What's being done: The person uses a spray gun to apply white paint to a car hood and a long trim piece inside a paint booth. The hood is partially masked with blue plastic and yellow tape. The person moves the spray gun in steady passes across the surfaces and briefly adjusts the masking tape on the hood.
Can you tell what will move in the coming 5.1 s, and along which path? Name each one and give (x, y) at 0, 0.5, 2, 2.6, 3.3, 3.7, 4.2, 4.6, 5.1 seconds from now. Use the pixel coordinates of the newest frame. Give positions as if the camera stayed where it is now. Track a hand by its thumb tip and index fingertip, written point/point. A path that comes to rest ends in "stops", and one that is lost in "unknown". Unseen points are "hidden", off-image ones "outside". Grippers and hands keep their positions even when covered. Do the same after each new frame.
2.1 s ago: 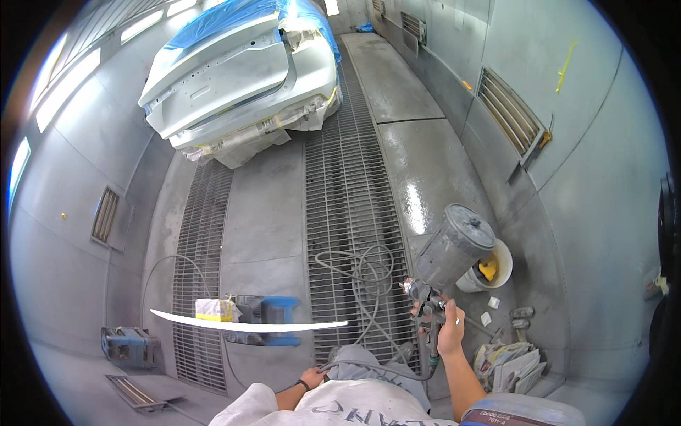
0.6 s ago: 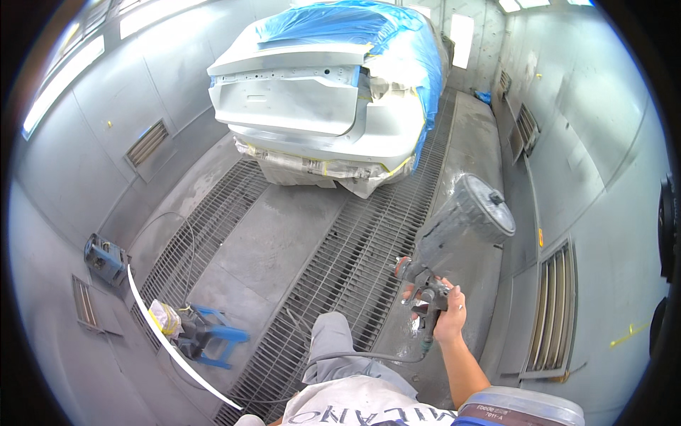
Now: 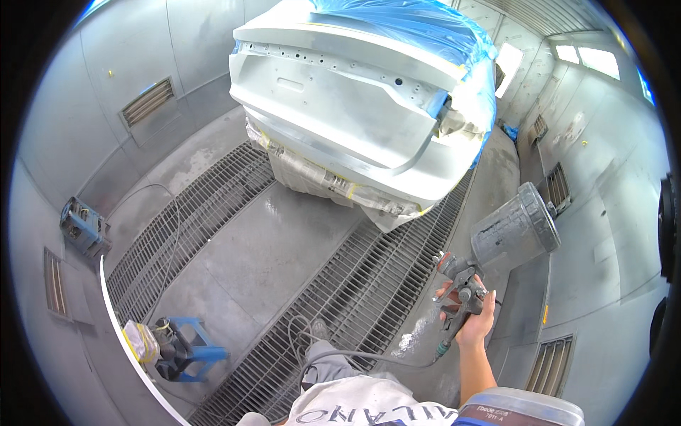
gray gravity-feed spray gun: (468, 275) (426, 182) (465, 33) (456, 19) (451, 30) (447, 28) (408, 18) (349, 2) (330, 3)
gray air hose: (367, 356) (345, 299) (387, 116) (355, 95) (364, 96) (343, 83) (314, 79) (285, 66) (288, 72)
left hand: (299, 384)/(300, 389) (293, 356)/(295, 369) (295, 180)/(291, 179) (285, 158)/(286, 156) (291, 155)/(287, 154) (284, 154)/(278, 153) (273, 150)/(268, 151) (264, 149)/(259, 151) (259, 155)/(257, 155)
right hand: (499, 290)/(467, 271) (461, 188)/(422, 187) (463, 12)/(476, 38) (452, 2)/(462, 25) (444, 13)/(460, 36) (442, 11)/(457, 34) (406, 6)/(415, 23) outside/(355, 5) outside/(337, 4)

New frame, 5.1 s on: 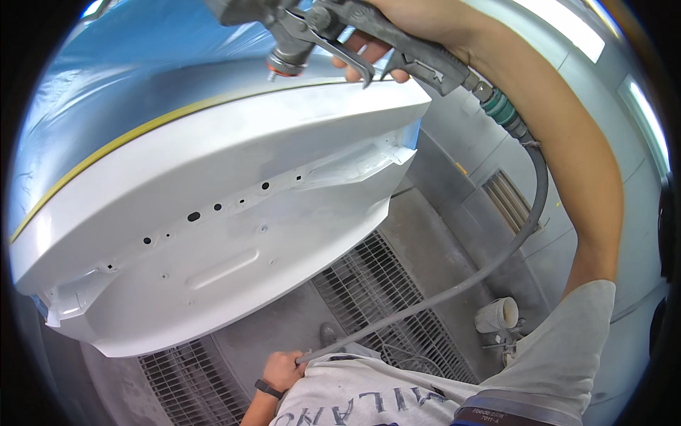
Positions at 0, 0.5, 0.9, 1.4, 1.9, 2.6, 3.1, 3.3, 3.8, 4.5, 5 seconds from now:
gray gravity-feed spray gun: (319, 23) (449, 56) (465, 66) (438, 58) (334, 13) (453, 74) (477, 84) (474, 94) (404, 107) (425, 147) (469, 137)
gray air hose: (463, 286) (473, 265) (462, 252) (461, 302) (460, 349) (474, 286) (469, 262) (461, 278) (411, 331) (362, 307) (398, 274)
left hand: (308, 361)/(302, 363) (327, 348)/(321, 346) (328, 341)/(321, 343) (302, 355)/(298, 354) (291, 372)/(291, 369) (320, 351)/(315, 350) (328, 341)/(320, 343) (317, 346)/(310, 346) (274, 371)/(270, 369) (266, 370)/(258, 378) (286, 351)/(275, 360)
right hand: outside/(338, 28) (459, 35)/(452, 63) (472, 52)/(470, 77) (451, 35)/(451, 76) outside/(355, 25) (475, 55)/(460, 87) (488, 73)/(480, 93) (484, 81)/(477, 104) (448, 87)/(414, 134) (466, 155)/(420, 146) (490, 144)/(467, 137)

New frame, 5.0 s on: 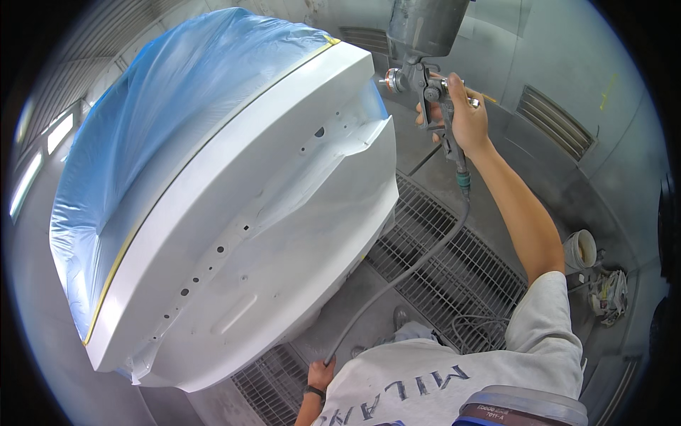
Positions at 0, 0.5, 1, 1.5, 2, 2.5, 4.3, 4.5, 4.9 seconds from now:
gray gravity-feed spray gun: (421, 79) (407, 101) (269, 273) (320, 206) (426, 110) (391, 149) (433, 118) (416, 127) (388, 143)
gray air hose: (404, 275) (384, 291) (340, 338) (348, 324) (381, 286) (353, 312) (363, 280) (392, 318) (384, 358)
left hand: (335, 357)/(328, 366) (325, 366)/(321, 374) (314, 387)/(311, 394) (322, 379)/(319, 388) (327, 359)/(321, 369) (314, 385)/(309, 394) (318, 371)/(315, 374) (314, 379)/(307, 383) (300, 376)/(295, 376)
right hand: (452, 74)/(424, 79) (428, 106)/(414, 103) (278, 293)/(270, 258) (350, 220)/(324, 205) (453, 119)/(427, 115) (412, 159)/(389, 155) (446, 125)/(428, 127) (444, 128)/(417, 144) (396, 128)/(390, 156)

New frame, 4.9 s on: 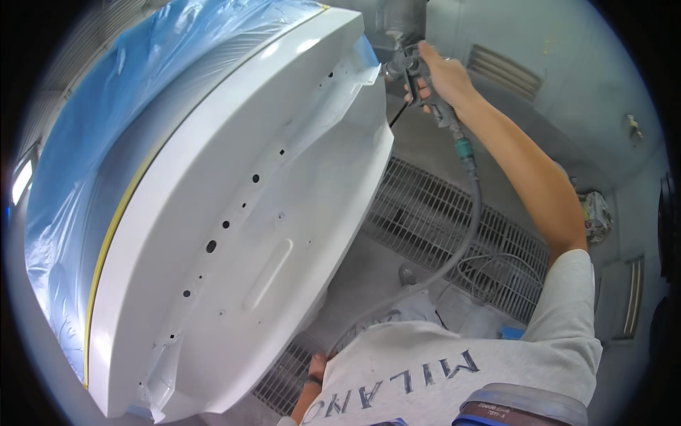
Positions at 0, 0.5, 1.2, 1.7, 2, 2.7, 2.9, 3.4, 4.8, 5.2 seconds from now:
gray gravity-feed spray gun: (410, 60) (380, 74) (397, 54) (318, 146) (290, 233) (393, 138) (426, 120) (413, 161) (402, 175) (428, 156)
gray air hose: (436, 276) (442, 315) (382, 308) (366, 366) (385, 408) (398, 340) (392, 317) (372, 324) (365, 318) (369, 300)
left hand: (335, 354)/(328, 357) (326, 380)/(323, 379) (315, 389)/(315, 387) (292, 403)/(290, 402) (295, 403)/(292, 400) (299, 391)/(296, 389) (305, 386)/(300, 386) (302, 391)/(296, 394) (307, 380)/(298, 386) (309, 377)/(301, 383)
right hand: (419, 44)/(409, 72) (396, 53)/(392, 87) (400, 38)/(403, 61) (332, 118)/(322, 159) (306, 229)/(303, 250) (415, 136)/(398, 161) (440, 126)/(425, 142) (426, 172)/(419, 163) (422, 182)/(408, 175) (435, 168)/(431, 162)

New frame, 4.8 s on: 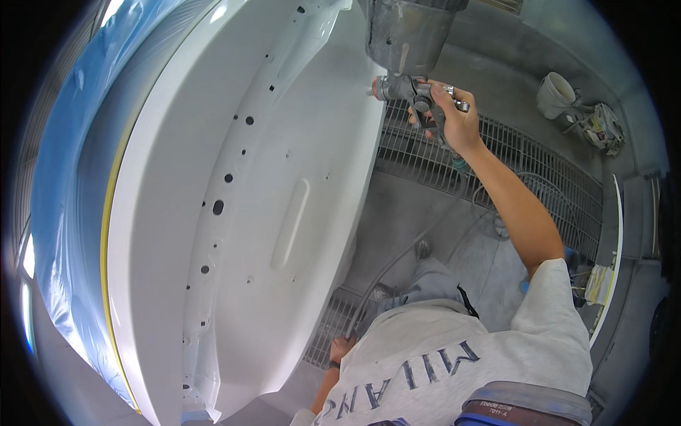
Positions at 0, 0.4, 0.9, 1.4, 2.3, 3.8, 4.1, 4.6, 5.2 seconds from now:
gray gravity-feed spray gun: (410, 83) (431, 63) (402, 127) (438, 58) outside outside outside (412, 47) (418, 29)
gray air hose: (404, 250) (403, 230) (420, 251) (420, 217) (455, 141) (461, 108) (438, 119) (433, 189) (441, 161)
left hand: (356, 333)/(349, 342) (357, 329)/(350, 338) (355, 340)/(345, 347) (363, 318)/(357, 329) (400, 278)/(396, 286) (422, 245)/(419, 258) (412, 257)/(409, 273) (390, 301)/(383, 314) (402, 283)/(396, 298)
right hand: (434, 84)/(415, 84) (441, 73)/(435, 70) (427, 131)/(409, 128) (451, 67)/(444, 67) outside outside outside (432, 54)/(416, 55) (436, 28)/(424, 35)

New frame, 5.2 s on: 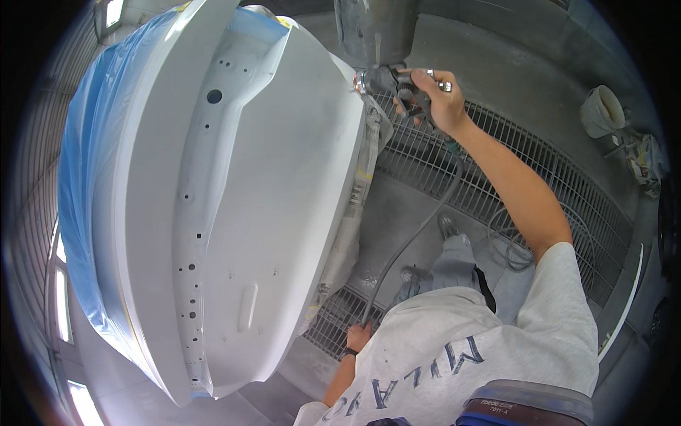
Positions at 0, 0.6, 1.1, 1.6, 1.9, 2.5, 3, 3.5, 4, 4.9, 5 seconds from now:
gray gravity-feed spray gun: (385, 75) (384, 98) (399, 57) (368, 171) (339, 227) (404, 84) (365, 152) (360, 159) (415, 68) (452, 78) (457, 91)
gray air hose: (410, 240) (404, 244) (405, 234) (385, 279) (381, 294) (409, 234) (410, 266) (414, 263) (419, 227) (425, 224) (427, 231)
left hand: (371, 321)/(366, 331) (371, 325)/(366, 333) (375, 317)/(370, 327) (359, 340)/(355, 346) (355, 346)/(351, 352) (371, 314)/(368, 327) (365, 334)/(364, 330) (368, 328)/(365, 334) (380, 307)/(376, 319) (381, 320)/(380, 317) (380, 320)/(378, 317)
right hand: (412, 71)/(396, 81) (409, 100)/(394, 102) (418, 59)/(408, 69) (386, 185)/(378, 175) (363, 232)/(353, 226) (425, 88)/(414, 97) (389, 164)/(385, 162) (383, 162)/(383, 174) (428, 71)/(426, 79) (463, 89)/(456, 91) (471, 103)/(463, 103)

